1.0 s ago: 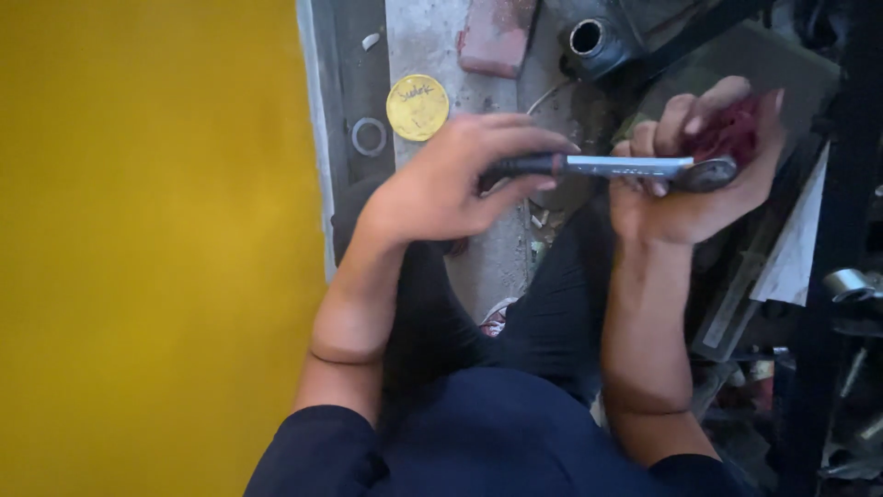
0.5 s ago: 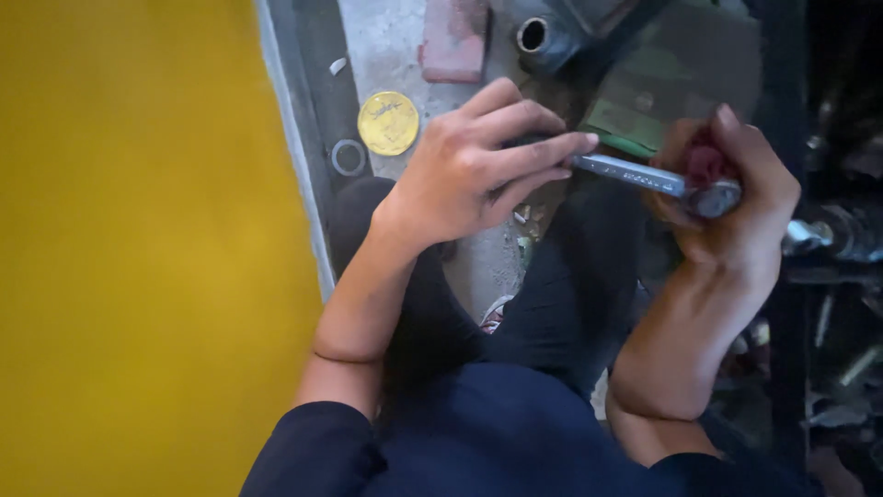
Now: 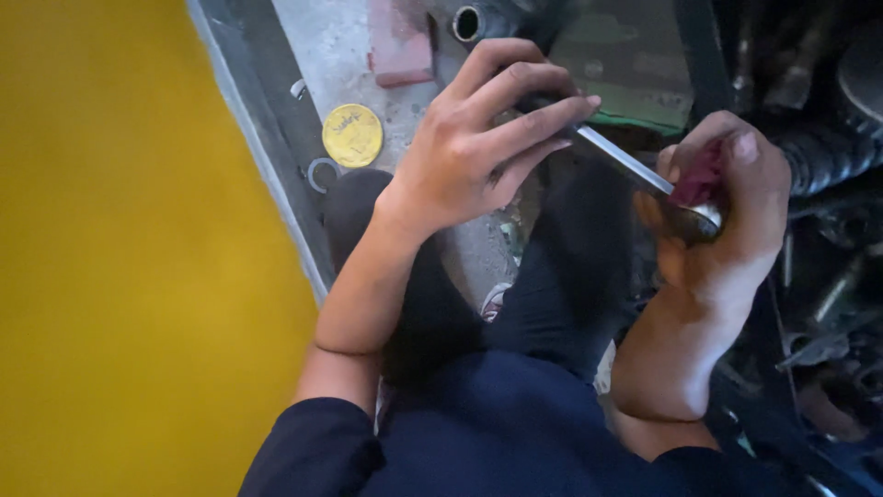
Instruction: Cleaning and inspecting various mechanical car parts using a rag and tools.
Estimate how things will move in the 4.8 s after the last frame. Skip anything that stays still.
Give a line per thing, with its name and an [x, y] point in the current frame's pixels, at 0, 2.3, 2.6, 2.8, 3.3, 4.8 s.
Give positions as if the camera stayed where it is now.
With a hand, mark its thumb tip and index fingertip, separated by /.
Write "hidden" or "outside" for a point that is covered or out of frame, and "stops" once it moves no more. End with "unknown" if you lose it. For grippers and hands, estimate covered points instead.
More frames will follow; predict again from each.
ratchet wrench with dark grip: [614, 153] outside outside hidden hidden hidden
dark red rag: [700, 177] hidden hidden outside outside [721, 21]
left hand: [554, 141]/[592, 101] outside outside outside outside outside

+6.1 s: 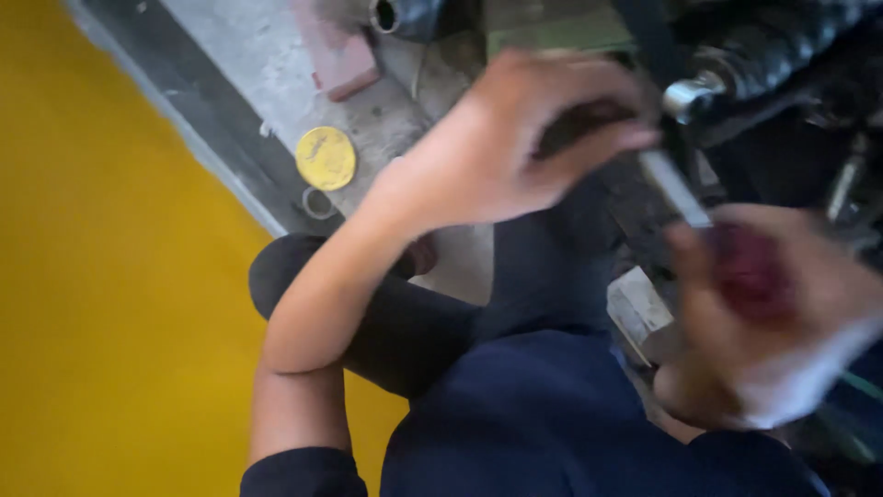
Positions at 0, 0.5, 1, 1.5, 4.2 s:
dark red rag: [749, 272] outside [859, 250] outside hidden
thin metal tool: [673, 188] [846, 206] hidden hidden hidden
metal shock rod with flange and eyelet: [846, 182] [846, 182] [846, 182] [846, 182] [514, 174]
left hand: [642, 141]/[643, 114] [820, 126]/[815, 118] [849, 128]/[839, 114] [854, 135]/[882, 102] [543, 103]/[528, 105]
right hand: [655, 243]/[696, 230] [844, 225]/[867, 231] [808, 243]/[850, 228] [882, 211]/outside [821, 412]/[785, 373]

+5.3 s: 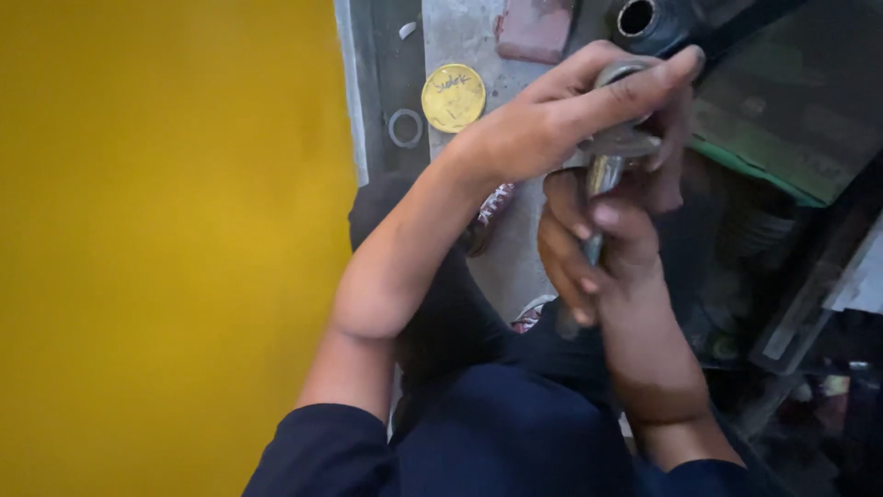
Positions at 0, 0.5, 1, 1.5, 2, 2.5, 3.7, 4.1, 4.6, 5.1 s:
dark red rag: hidden [498, 245] [523, 100] [534, 149] [631, 122] [649, 119] [758, 42] [681, 24] [672, 63] [636, 67]
metal shock rod with flange and eyelet: [604, 177] [463, 97] [508, 100] [509, 71] outside [659, 84] [626, 48] [559, 81] [559, 78] [551, 78]
left hand: [649, 95]/[678, 117] outside [509, 23]/outside outside [535, 28]/outside [613, 120]/[659, 38] [549, 67]/[517, 128] [558, 94]/[537, 89] [553, 99]/[510, 80] [554, 99]/[521, 74]
right hand: [629, 214]/[597, 244] [466, 229]/[448, 235] [488, 88]/[480, 101] [501, 149]/[498, 160] [590, 103]/[580, 97] [728, 92]/[651, 20] [825, 6]/outside outside/[597, 20] [629, 24]/[627, 78] [633, 75]/[673, 14]

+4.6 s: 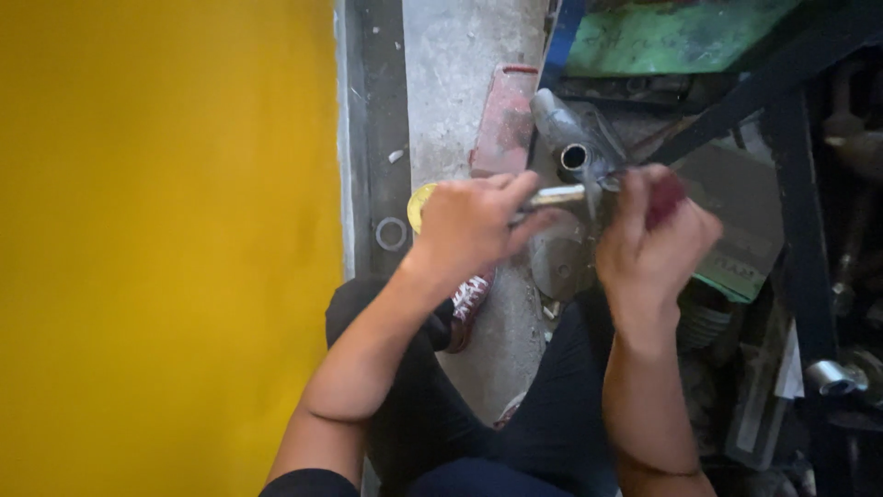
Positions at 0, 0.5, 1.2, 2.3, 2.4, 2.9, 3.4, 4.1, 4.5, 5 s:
dark red rag: [662, 196] [646, 214] [644, 204] [666, 246] [676, 239] [652, 251] [633, 267] [670, 278] [654, 278] [638, 274]
metal shock rod with flange and eyelet: [563, 195] [560, 199] [589, 196] [572, 184] [575, 185] [608, 214] outside outside outside hidden
left hand: [563, 217]/[524, 198] [564, 216]/[534, 194] [571, 210]/[560, 224] [566, 203]/[572, 157] [567, 206]/[576, 156] [602, 233]/[625, 200] outside outside [867, 456]/outside outside
right hand: [627, 167]/[624, 201] [647, 223]/[670, 175] [698, 166]/[608, 147] [666, 259]/[635, 246] [736, 266]/[644, 244] [650, 231]/[647, 220] [654, 253]/[641, 254] [683, 265]/[663, 270] [668, 263]/[655, 271] [656, 259]/[657, 255]

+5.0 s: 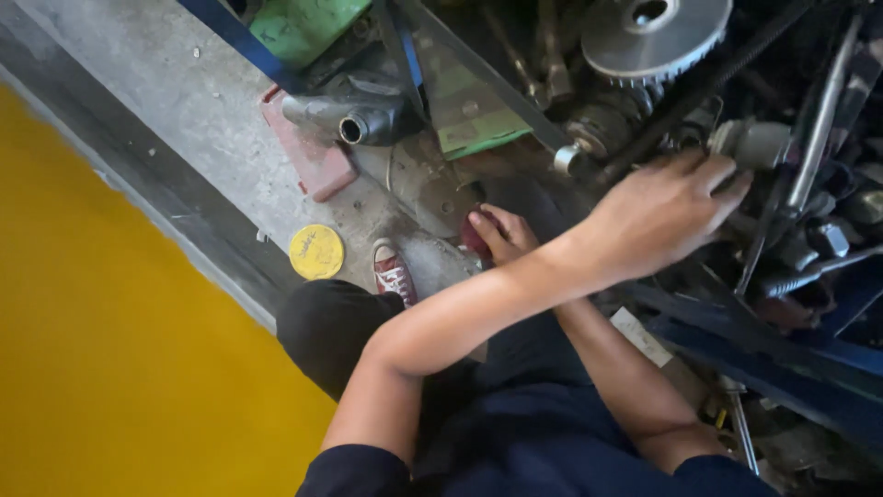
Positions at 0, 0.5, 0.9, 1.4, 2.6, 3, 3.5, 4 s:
dark red rag: [476, 235] [460, 233] [467, 258] [482, 318] [727, 206] [769, 183] [759, 208] [808, 196]
large chrome socket: hidden hidden hidden [687, 265] [687, 265] [687, 265] [692, 294] [708, 272]
left hand: [718, 218]/[754, 181] [781, 262]/[800, 243] [656, 280]/[636, 227] [425, 335]/[404, 300] [415, 343]/[404, 319] [411, 344]/[400, 318] [410, 331]/[401, 305] [391, 329]/[387, 303]
right hand: [475, 217]/[481, 206] [461, 220]/[459, 239] [470, 241]/[460, 251] [474, 296]/[465, 308] [668, 213]/[729, 166] [706, 205]/[764, 172] [702, 219]/[749, 207] [762, 189]/[783, 181]

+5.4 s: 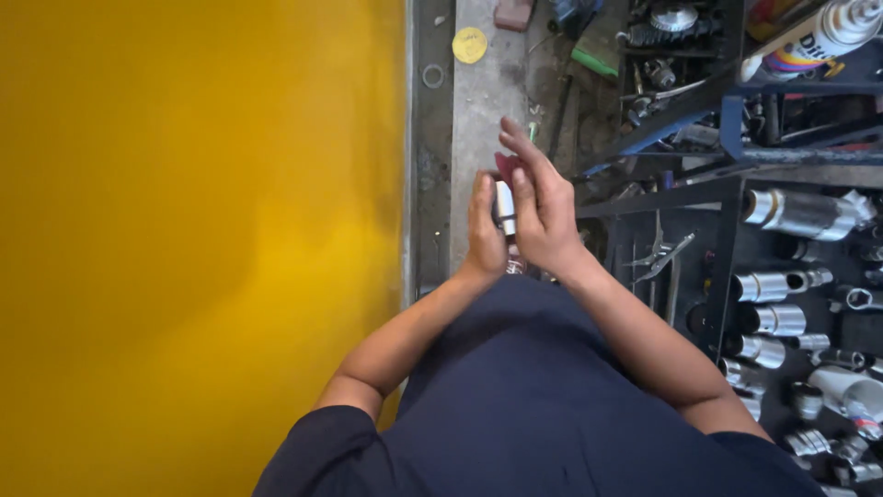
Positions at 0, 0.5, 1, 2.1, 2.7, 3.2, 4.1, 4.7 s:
dark red rag: [508, 167] [551, 208] hidden hidden hidden hidden [491, 219] hidden
large chrome socket: [505, 207] [505, 202] [489, 214] [507, 203] [441, 244] [420, 282] [445, 251] [464, 257]
left hand: [475, 179]/[502, 174] [522, 194]/[499, 169] [462, 168]/[497, 160] [524, 209]/[499, 166] [420, 223]/[445, 172] [421, 193]/[462, 168] [428, 177]/[479, 167] [448, 172]/[481, 160]
right hand: [516, 175]/[505, 142] [542, 200]/[530, 169] [500, 202]/[482, 171] [541, 190]/[528, 167] [490, 215]/[472, 190] [465, 232]/[448, 226] [451, 247]/[461, 197] [490, 202]/[466, 178]

